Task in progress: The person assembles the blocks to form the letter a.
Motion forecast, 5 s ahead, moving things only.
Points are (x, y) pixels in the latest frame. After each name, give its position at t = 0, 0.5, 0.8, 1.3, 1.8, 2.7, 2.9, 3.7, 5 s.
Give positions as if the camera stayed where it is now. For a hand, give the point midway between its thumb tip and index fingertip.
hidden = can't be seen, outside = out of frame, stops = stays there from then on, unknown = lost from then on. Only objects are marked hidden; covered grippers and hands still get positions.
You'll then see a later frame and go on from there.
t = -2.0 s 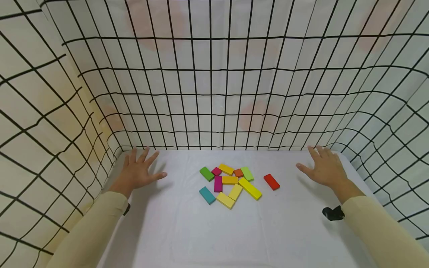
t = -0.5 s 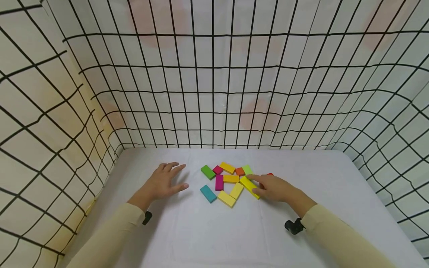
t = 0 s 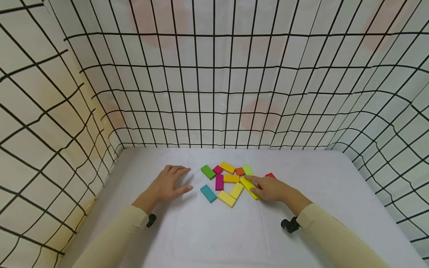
small pink square block: (218, 170) (218, 170) (218, 170) (218, 170) (218, 170) (215, 171) (216, 171) (218, 171) (248, 197)
left hand: (195, 178) (203, 178) (209, 177) (218, 171) (219, 167) (216, 172) (216, 172) (218, 172) (249, 197)
right hand: (250, 185) (249, 185) (252, 182) (254, 177) stops

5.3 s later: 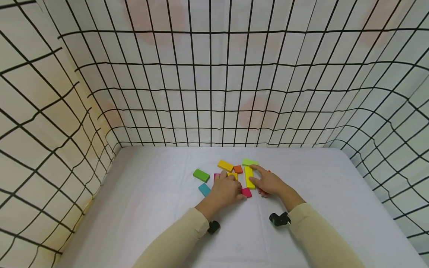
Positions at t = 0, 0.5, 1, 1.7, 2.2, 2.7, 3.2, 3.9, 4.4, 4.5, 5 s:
small orange square block: (238, 170) (238, 170) (238, 170) (238, 170) (238, 170) (238, 170) (238, 170) (238, 170) (238, 166) (238, 166) (224, 161)
left hand: (246, 195) (247, 194) (248, 194) (249, 195) (249, 198) (249, 198) (245, 190) (240, 168) (236, 165) (238, 165) (227, 163)
right hand: (252, 173) (252, 173) (252, 174) (252, 174) (252, 178) (252, 178) (251, 185) stops

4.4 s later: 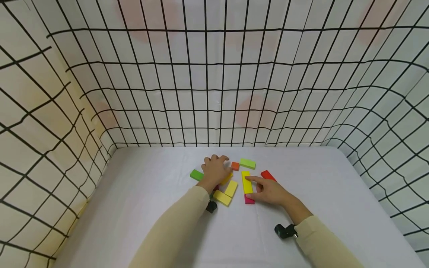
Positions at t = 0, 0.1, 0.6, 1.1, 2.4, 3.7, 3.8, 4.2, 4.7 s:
small orange square block: (235, 166) (235, 166) (221, 161) (218, 161) stops
golden yellow block: hidden hidden hidden (220, 174) (232, 169) stops
left hand: (233, 166) (235, 165) (225, 163) (221, 173) (232, 169) stops

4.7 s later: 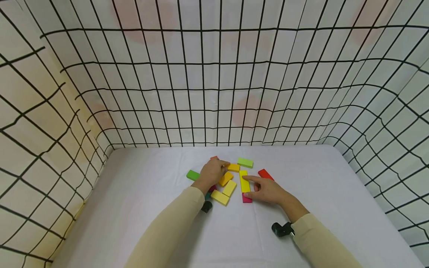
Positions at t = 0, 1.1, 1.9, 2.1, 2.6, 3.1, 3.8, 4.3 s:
golden yellow block: (226, 179) (226, 178) (223, 178) (220, 176) (214, 169) (215, 167) stops
left hand: (232, 166) (228, 173) (223, 180) (220, 178) (214, 171) (213, 168) stops

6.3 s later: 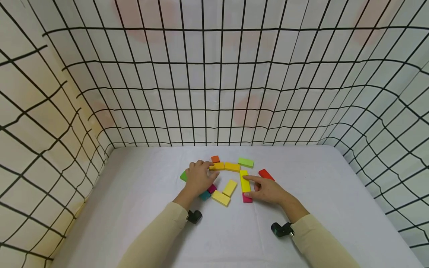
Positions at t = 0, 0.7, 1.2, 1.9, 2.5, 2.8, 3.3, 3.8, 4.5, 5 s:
pale yellow block: (230, 188) (230, 187) (231, 189) (232, 196) stops
left hand: (220, 169) (234, 188) (232, 191) (231, 195) (232, 197) (233, 197) (233, 196) (233, 195) (213, 185) (212, 188)

